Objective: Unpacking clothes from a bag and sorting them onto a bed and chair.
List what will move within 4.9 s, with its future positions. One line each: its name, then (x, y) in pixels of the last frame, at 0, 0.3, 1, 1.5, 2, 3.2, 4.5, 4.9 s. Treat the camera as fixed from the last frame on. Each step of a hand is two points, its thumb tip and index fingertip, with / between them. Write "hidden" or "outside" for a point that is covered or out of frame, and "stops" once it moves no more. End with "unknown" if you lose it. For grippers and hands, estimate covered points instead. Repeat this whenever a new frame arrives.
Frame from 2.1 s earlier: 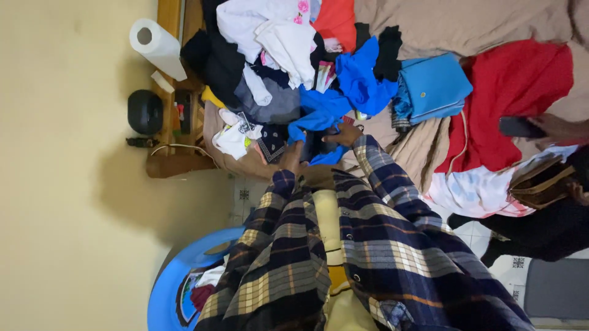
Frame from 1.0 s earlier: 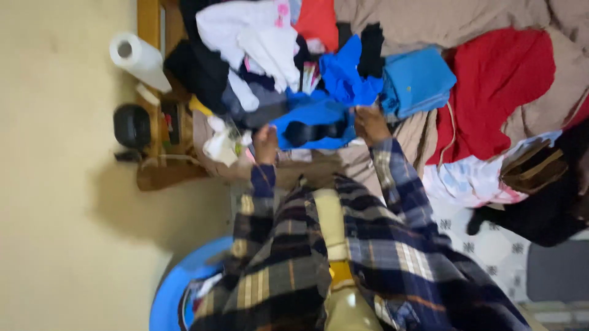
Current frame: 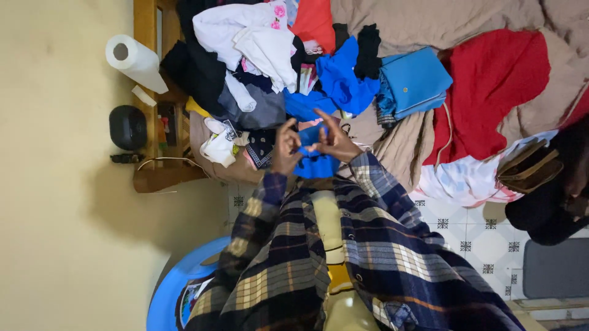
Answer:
blue fabric bag: (314, 154) (319, 155) (322, 150) (315, 146) (316, 147) (320, 146) (323, 149) (325, 148)
left hand: (307, 149)/(291, 123) (320, 160)/(306, 128) (335, 157)/(334, 153) (336, 153)/(334, 133) (330, 142)/(329, 124) (315, 148)/(317, 139) (319, 148)/(320, 138) (319, 145)/(322, 137)
right hand: (315, 145)/(316, 112) (305, 169)/(299, 145) (369, 130)/(360, 130) (320, 153)/(315, 144) (329, 138)/(331, 139) (324, 146)/(320, 133) (325, 153)/(321, 136) (326, 135)/(323, 130)

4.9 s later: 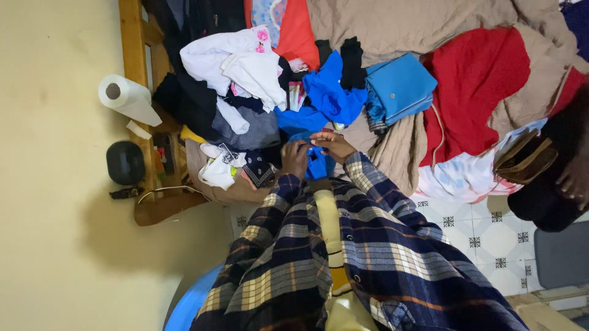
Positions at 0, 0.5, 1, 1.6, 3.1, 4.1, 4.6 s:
blue fabric bag: (314, 156) (311, 144) (308, 149) (305, 153) (304, 154) (303, 152) (311, 148)
left hand: (307, 154)/(309, 145) (307, 163)/(305, 155) (301, 148)/(301, 143) (303, 150)/(304, 145) (296, 148)/(290, 143) (298, 160)/(299, 155) (309, 162)/(302, 152)
right hand: (313, 144)/(310, 139) (316, 125)/(322, 129) (310, 133)/(309, 130) (307, 141)/(306, 135) (299, 145)/(296, 142) (306, 143)/(307, 138) (323, 159)/(317, 132)

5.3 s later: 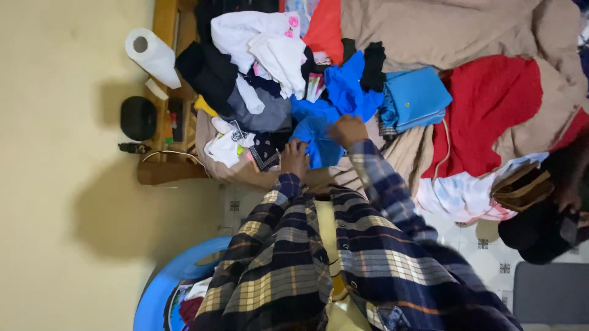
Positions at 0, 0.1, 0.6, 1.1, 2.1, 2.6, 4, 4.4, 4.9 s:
right hand: (320, 137)/(319, 129) (314, 137)/(312, 131) (313, 129)/(309, 127) (337, 125)/(329, 126) (350, 134)/(344, 134) (348, 131)/(343, 131) (308, 115)/(330, 119) (322, 115)/(329, 95) (310, 147)/(311, 129)

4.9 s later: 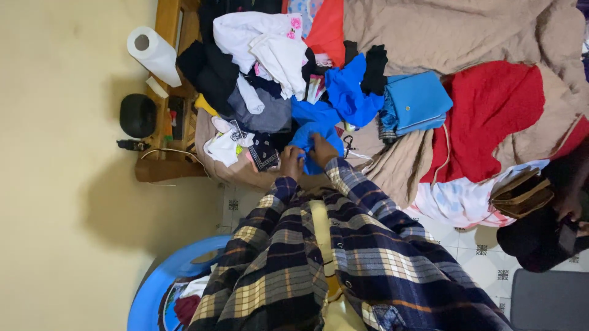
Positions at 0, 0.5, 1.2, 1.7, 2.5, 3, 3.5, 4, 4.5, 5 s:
blue fabric bag: (316, 147) (313, 142) (297, 168) (291, 200) outside outside outside outside outside outside
left hand: (302, 158)/(302, 151) (268, 160)/(279, 154) (263, 194)/(273, 180) (273, 230)/(279, 227) outside outside outside outside outside outside
right hand: (309, 153)/(311, 135) (321, 148)/(322, 132) (312, 141)/(307, 125) (288, 182)/(284, 161) (182, 318)/(177, 312) outside outside (153, 329)/(166, 330) outside outside

